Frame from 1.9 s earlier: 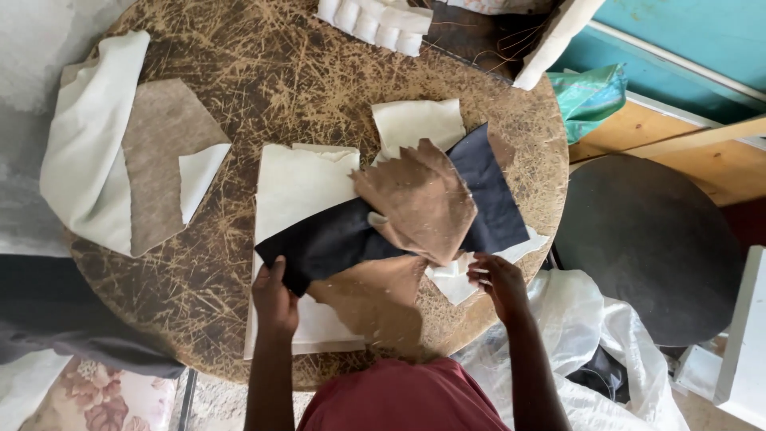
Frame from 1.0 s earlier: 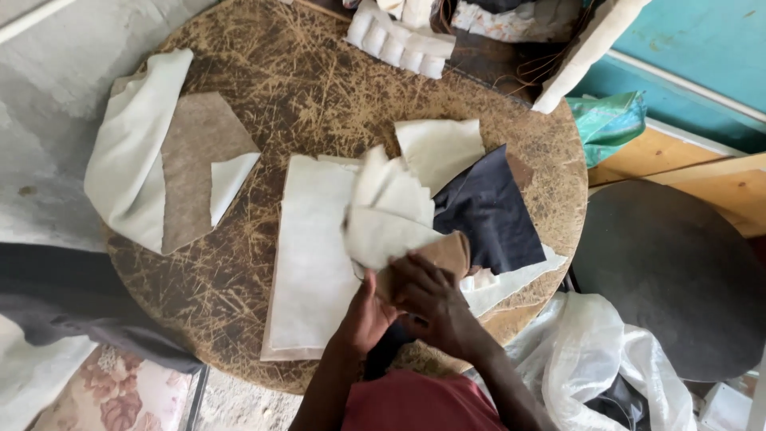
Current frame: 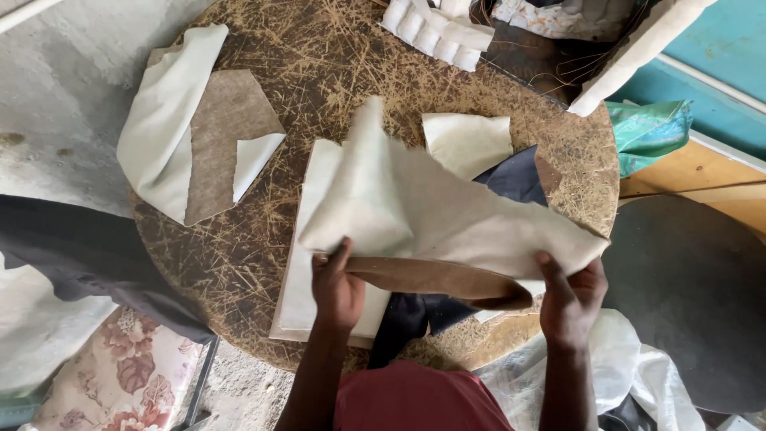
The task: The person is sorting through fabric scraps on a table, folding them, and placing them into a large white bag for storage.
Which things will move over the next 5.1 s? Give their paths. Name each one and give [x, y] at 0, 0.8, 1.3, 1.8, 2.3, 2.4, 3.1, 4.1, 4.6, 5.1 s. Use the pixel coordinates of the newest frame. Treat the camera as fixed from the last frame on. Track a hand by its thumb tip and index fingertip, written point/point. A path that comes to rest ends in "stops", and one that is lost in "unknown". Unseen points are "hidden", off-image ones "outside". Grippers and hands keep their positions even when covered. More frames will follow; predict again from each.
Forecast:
cream fabric scrap with tan backing: [437, 221] [377, 265] [443, 189] [472, 233] [477, 214] [484, 216] [434, 257] [426, 280] [429, 280] [433, 270]
left hand: [345, 245]/[337, 237] [364, 317]/[355, 322] [341, 217]/[331, 239] [329, 215]/[335, 197] [334, 222]/[334, 212] [338, 228]/[337, 211] [363, 197]/[356, 175] [363, 314]/[362, 323] [371, 309]/[367, 308] [388, 290]/[388, 288]
right hand: [541, 246]/[562, 230] [436, 273]/[450, 255] [553, 186]/[552, 188] [638, 209]/[624, 189] [599, 208]/[607, 205] [614, 214]/[625, 203] [509, 189]/[518, 185] [492, 294]/[487, 302] [474, 297]/[485, 288] [397, 312]/[397, 291]

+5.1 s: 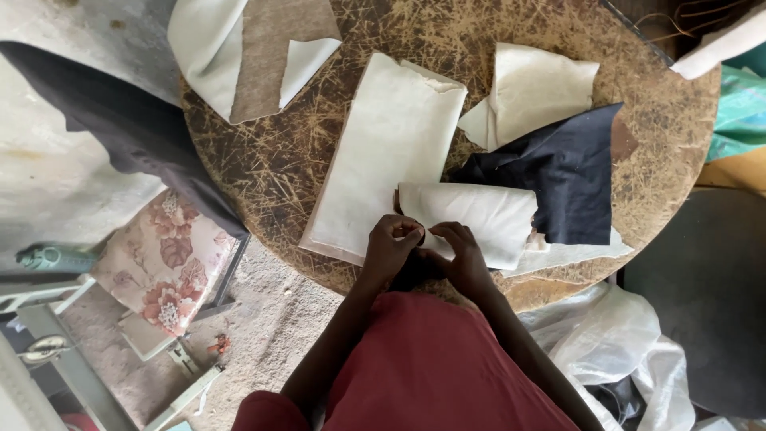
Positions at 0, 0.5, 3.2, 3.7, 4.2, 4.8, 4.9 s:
cream fabric scrap with tan backing: [469, 219] [464, 224] [609, 267] [588, 254] [486, 230] [474, 230] [470, 230]
left hand: [420, 230]/[420, 228] [409, 242]/[419, 231] [443, 232]/[448, 224] [438, 217]/[452, 209] [392, 186]/[400, 177] [385, 182]/[382, 173] [385, 183]/[383, 175]
right hand: [424, 253]/[429, 233] [413, 268]/[424, 233] unknown

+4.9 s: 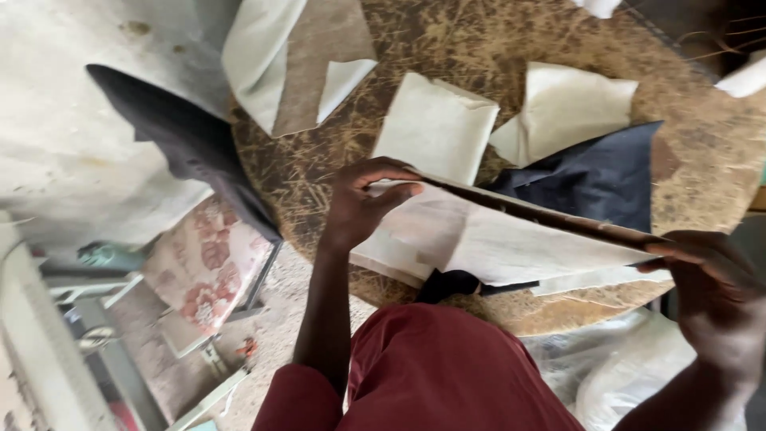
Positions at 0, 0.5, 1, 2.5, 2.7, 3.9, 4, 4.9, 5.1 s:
cream fabric scrap with tan backing: [503, 237] [510, 226] [508, 241] [545, 202] [490, 212] [486, 210] [485, 209] [450, 221] [449, 216]
left hand: [420, 188]/[418, 180] [420, 184]/[413, 174] [415, 186]/[399, 177] [425, 171]/[424, 172] [395, 194]/[394, 198] [407, 187]/[399, 190] [410, 189]/[402, 189] [392, 186]/[393, 190] [392, 182]/[388, 183]
right hand: [668, 255]/[649, 244] [643, 252]/[650, 250] [668, 254]/[684, 247] [680, 92]/[674, 93] [612, 185]/[602, 194] [569, 239]/[573, 245] [567, 242]/[570, 248] [460, 285]/[470, 285] [465, 281]/[477, 282]

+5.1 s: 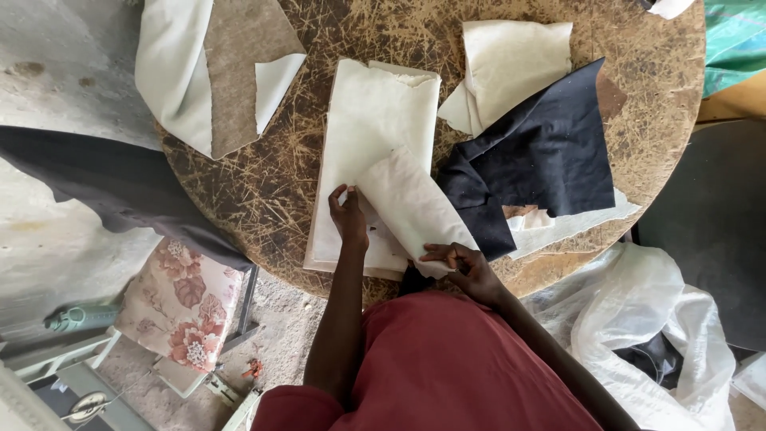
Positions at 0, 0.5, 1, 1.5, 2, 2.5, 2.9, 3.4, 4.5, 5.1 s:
cream fabric scrap with tan backing: [413, 210] [418, 215] [410, 223] [414, 226] [413, 221] [403, 214] [381, 143] [369, 159] stops
black fabric scrap with brown backing: [533, 156] [533, 156] [533, 156] [533, 156] [533, 156] [533, 156] [533, 156] [533, 156] [498, 175] [481, 76]
left hand: [350, 186]/[346, 186] [361, 188]/[355, 195] [413, 190]/[409, 172] [418, 189]/[401, 160] [378, 220]/[345, 209] [390, 203]/[381, 198] [363, 159]/[346, 145] [364, 221]/[348, 211] [424, 208]/[422, 205] [409, 163]/[417, 145]
right hand: [441, 274]/[451, 273] [442, 282]/[442, 272] [444, 230]/[432, 227] [464, 251]/[458, 246] [438, 238]/[438, 222] [424, 220]/[422, 203] [427, 191]/[427, 181] [450, 196]/[477, 168] [522, 202]/[541, 202] [445, 195]/[423, 183]

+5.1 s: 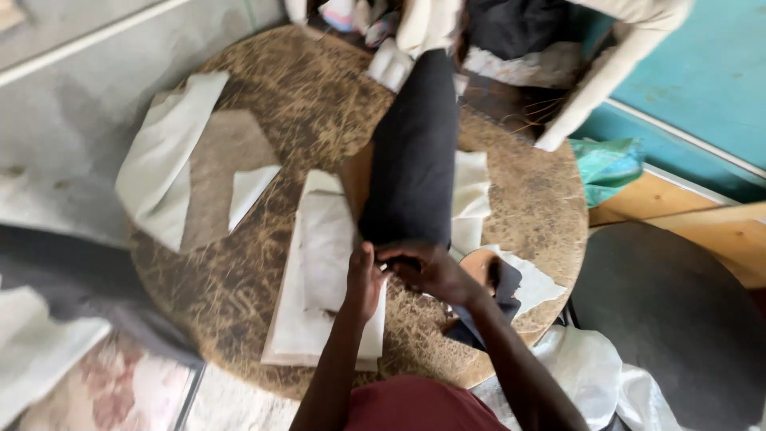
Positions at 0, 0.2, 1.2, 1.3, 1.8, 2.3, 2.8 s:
black fabric scrap with brown backing: [413, 174] [322, 244] [335, 263] [329, 266] [415, 267] [468, 209] [442, 225]
left hand: [365, 239]/[371, 229] [307, 273]/[318, 283] [303, 285]/[323, 290] [296, 287]/[314, 294] [283, 299]/[299, 289] [265, 234]/[295, 227] [279, 285]/[284, 292]
right hand: [394, 261]/[376, 252] [381, 303]/[374, 287] [394, 319]/[383, 291] [394, 302]/[388, 298] [546, 216]/[544, 227] [695, 150]/[696, 167] [479, 195]/[486, 183]

